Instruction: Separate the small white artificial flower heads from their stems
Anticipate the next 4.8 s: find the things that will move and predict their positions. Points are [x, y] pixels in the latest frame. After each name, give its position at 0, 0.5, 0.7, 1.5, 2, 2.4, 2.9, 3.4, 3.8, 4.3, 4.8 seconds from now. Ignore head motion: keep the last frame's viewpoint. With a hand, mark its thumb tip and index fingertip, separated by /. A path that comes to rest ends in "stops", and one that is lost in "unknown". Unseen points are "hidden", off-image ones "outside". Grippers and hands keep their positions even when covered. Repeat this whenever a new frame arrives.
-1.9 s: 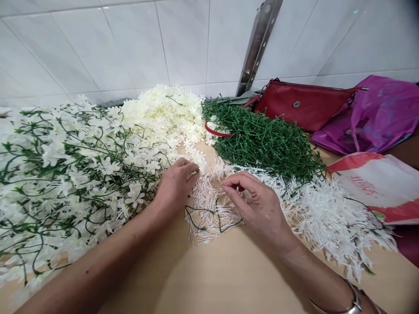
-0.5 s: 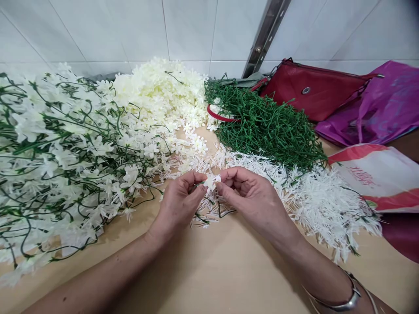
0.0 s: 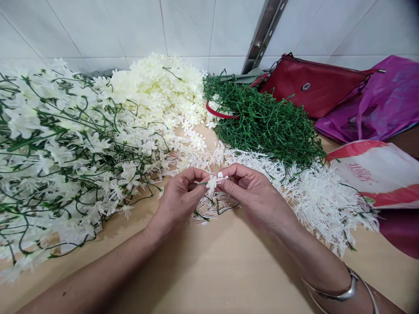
small white flower head: [212, 184] [213, 183] [214, 184] [199, 164] [206, 174] [199, 166] [194, 166] [192, 164] [209, 176] [213, 175] [232, 165]
small white flower head: [220, 178] [218, 181] [222, 184] [221, 174] [218, 184] [229, 165] [257, 181] [251, 177] [238, 185] [239, 187] hidden
left hand: [214, 186]/[211, 184] [228, 188]/[217, 183] [226, 187]/[214, 182] [205, 171]/[194, 159] [218, 180]/[206, 176] [200, 165]/[194, 163] [208, 169]/[198, 174] [203, 166]/[198, 167] [218, 187]/[205, 179] [219, 185]/[212, 182] [199, 175]/[196, 164]
right hand: [213, 181]/[218, 179] [214, 174]/[219, 189] [220, 167]/[221, 190] [217, 173]/[219, 174] [211, 175]/[224, 190] [228, 161]/[231, 166] [231, 178]/[228, 182] [231, 168]/[227, 169] [218, 178]/[219, 176] [219, 179]/[221, 166] [230, 161]/[236, 166]

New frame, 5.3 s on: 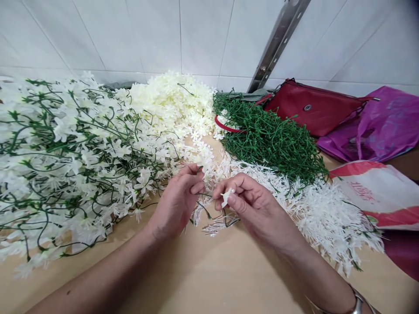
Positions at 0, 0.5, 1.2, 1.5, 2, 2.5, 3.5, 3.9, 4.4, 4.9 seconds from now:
small white flower head: [227, 197] [229, 214] [245, 184] [234, 190] [230, 197] [223, 195] [225, 200] [225, 199] [228, 194] hidden
green branched flower stem: [204, 201] [204, 195] [206, 217] [211, 225] [213, 229] [212, 225] [213, 230] [213, 230] [221, 228] hidden
left hand: [201, 176]/[200, 173] [206, 163]/[211, 192] [223, 189]/[229, 194] [228, 190]/[221, 203] [229, 198]/[224, 208] [223, 195]/[218, 208] [225, 200]/[218, 219] [227, 202]/[220, 222] [231, 194]/[225, 214] [93, 141]/outside
right hand: [225, 193]/[229, 197] [227, 212]/[232, 219] [240, 183]/[243, 186] [233, 189]/[233, 193] [227, 197]/[229, 202] [220, 195]/[224, 201] [223, 198]/[225, 205] [223, 198]/[226, 206] [226, 190]/[227, 193] [235, 185]/[228, 188]

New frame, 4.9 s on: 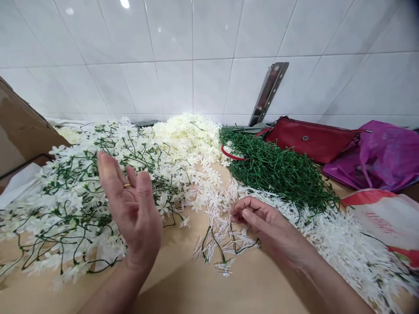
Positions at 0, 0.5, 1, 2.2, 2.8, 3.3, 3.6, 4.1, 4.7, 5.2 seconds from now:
left hand: [144, 174]/[109, 142] [227, 231]/[234, 205] [240, 273]/[249, 231] [245, 276]/[249, 265] [219, 219]/[227, 205] [216, 212]/[222, 213] [205, 195]/[212, 196] [215, 176]/[221, 182] [228, 207]/[222, 204] [232, 211]/[232, 212]
right hand: [241, 209]/[236, 213] [241, 205]/[241, 208] [240, 203]/[237, 207] [243, 203]/[240, 212] [250, 200]/[251, 199] [242, 208]/[231, 208] [251, 199]/[245, 199] [250, 203]/[241, 206] [241, 210]/[240, 210] [238, 214]/[239, 215]

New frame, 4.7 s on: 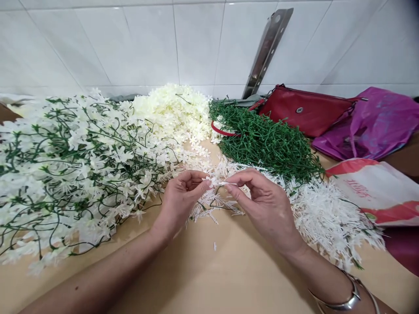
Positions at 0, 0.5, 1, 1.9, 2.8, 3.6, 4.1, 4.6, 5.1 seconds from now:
small white flower head: [211, 181] [218, 185] [220, 185] [223, 182] [223, 184] [242, 169] [238, 174] [245, 169] [241, 171]
green branched flower stem: [208, 207] [208, 207] [208, 207] [208, 207] [208, 207] [208, 207] [208, 207] [208, 207] [206, 198]
left hand: [214, 182]/[209, 179] [219, 185]/[219, 187] [220, 189]/[219, 187] [221, 186]/[218, 186] [221, 188]/[223, 187] [217, 192]/[221, 188] [204, 179]/[208, 178] [201, 173]/[207, 172] [224, 205]/[220, 208]
right hand: [228, 184]/[226, 184] [225, 188]/[226, 189] [221, 184]/[231, 174] [224, 185]/[233, 177] [225, 183]/[225, 185] [241, 170]/[245, 173] [236, 173]/[239, 176] [244, 169]/[246, 170] [241, 172]/[243, 174]

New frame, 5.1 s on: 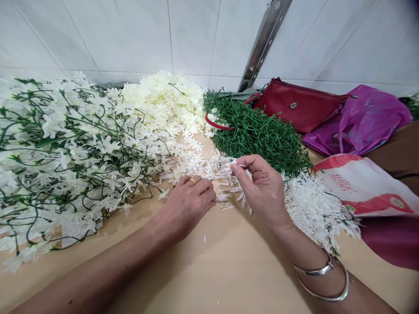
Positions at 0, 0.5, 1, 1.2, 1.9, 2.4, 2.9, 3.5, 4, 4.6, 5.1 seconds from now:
small white flower head: [233, 165] [223, 171] [222, 179] [220, 180] [215, 184] [212, 185] [213, 174] hidden hidden hidden hidden
green branched flower stem: [200, 192] [195, 183] [198, 190] [198, 191] [199, 197] [198, 199] [197, 191] [186, 162] [186, 171] [188, 170] hidden
small white flower head: hidden hidden hidden hidden hidden hidden hidden hidden hidden [207, 179] [197, 170]
left hand: [215, 198]/[211, 201] [198, 169]/[199, 173] [206, 179]/[209, 182] [207, 182]/[211, 187] [209, 186]/[209, 197] [209, 186]/[210, 196] [201, 176]/[207, 174] [186, 165]/[190, 161] [193, 173]/[202, 162] [203, 177]/[204, 175] [194, 170]/[195, 169]
right hand: [233, 166]/[234, 168] [224, 168]/[226, 168] [220, 175]/[220, 180] [218, 175]/[218, 181] [211, 181]/[214, 187] [209, 182]/[213, 188] [220, 173]/[220, 170] [219, 177]/[218, 180] [217, 174]/[211, 176] [212, 179]/[210, 179] [219, 195]/[220, 197]

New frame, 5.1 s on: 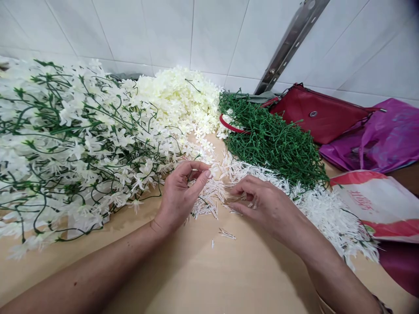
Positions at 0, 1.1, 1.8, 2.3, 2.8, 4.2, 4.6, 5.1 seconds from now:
small white flower head: [211, 173] [218, 179] [225, 183] [225, 183] [223, 174] [226, 177] [224, 177] [217, 174]
left hand: [209, 173]/[209, 172] [216, 179]/[216, 179] [222, 187]/[227, 187] [223, 185]/[225, 183] [222, 177]/[218, 176] [224, 181]/[222, 182] [226, 179]/[221, 180] [217, 171]/[212, 172]
right hand: [230, 201]/[231, 203] [223, 184]/[222, 183] [226, 183]/[238, 172] [224, 180]/[234, 171] [227, 180]/[236, 170] [225, 181]/[233, 173] [225, 178]/[233, 171] [224, 183]/[230, 175]

